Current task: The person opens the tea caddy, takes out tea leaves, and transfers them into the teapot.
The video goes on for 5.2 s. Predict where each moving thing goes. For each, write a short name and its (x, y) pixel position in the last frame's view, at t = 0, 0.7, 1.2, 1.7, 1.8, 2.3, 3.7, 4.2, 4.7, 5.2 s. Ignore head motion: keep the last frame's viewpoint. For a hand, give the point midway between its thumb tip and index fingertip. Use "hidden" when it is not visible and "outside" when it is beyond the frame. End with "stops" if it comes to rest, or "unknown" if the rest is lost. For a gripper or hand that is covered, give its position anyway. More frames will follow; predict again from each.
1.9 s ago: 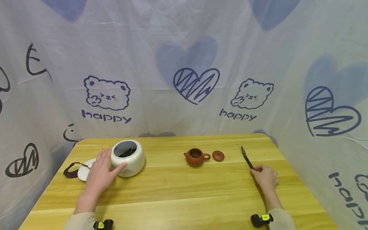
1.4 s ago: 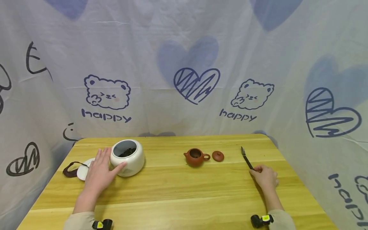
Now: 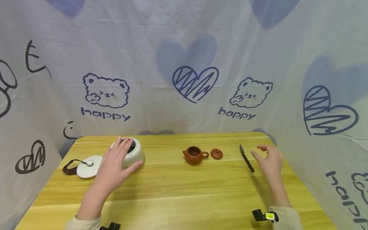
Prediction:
small red clay teapot lid: (217, 153) (217, 153) (217, 153) (217, 153) (217, 153) (216, 154) (218, 149) (213, 145) (202, 145) (195, 147)
left hand: (140, 148) (180, 141) (186, 143) (189, 148) (189, 148) (190, 151) stops
right hand: (250, 147) (235, 135) (224, 142) (216, 147) (216, 148) (214, 149) (217, 145) (212, 142) (202, 141) (195, 143)

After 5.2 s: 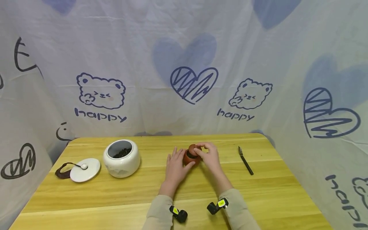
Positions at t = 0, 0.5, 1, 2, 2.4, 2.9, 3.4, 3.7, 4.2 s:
right hand: (193, 145) (192, 147) (190, 148) (190, 149) (193, 148) (201, 144) (210, 138) (214, 135) (208, 135)

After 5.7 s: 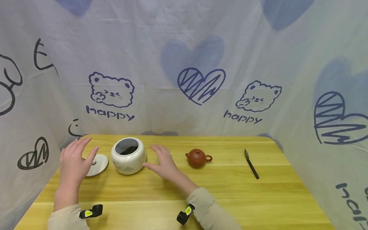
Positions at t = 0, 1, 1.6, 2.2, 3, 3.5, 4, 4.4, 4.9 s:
white tea caddy lid with tassel: (95, 164) (95, 163) (96, 163) (95, 161) (93, 150) (101, 144) (120, 144) (126, 145) (128, 144)
left hand: (98, 142) (100, 157) (103, 161) (101, 157) (97, 147) (106, 142) (123, 143) (128, 142) (131, 142)
right hand: (147, 152) (137, 148) (136, 148) unknown

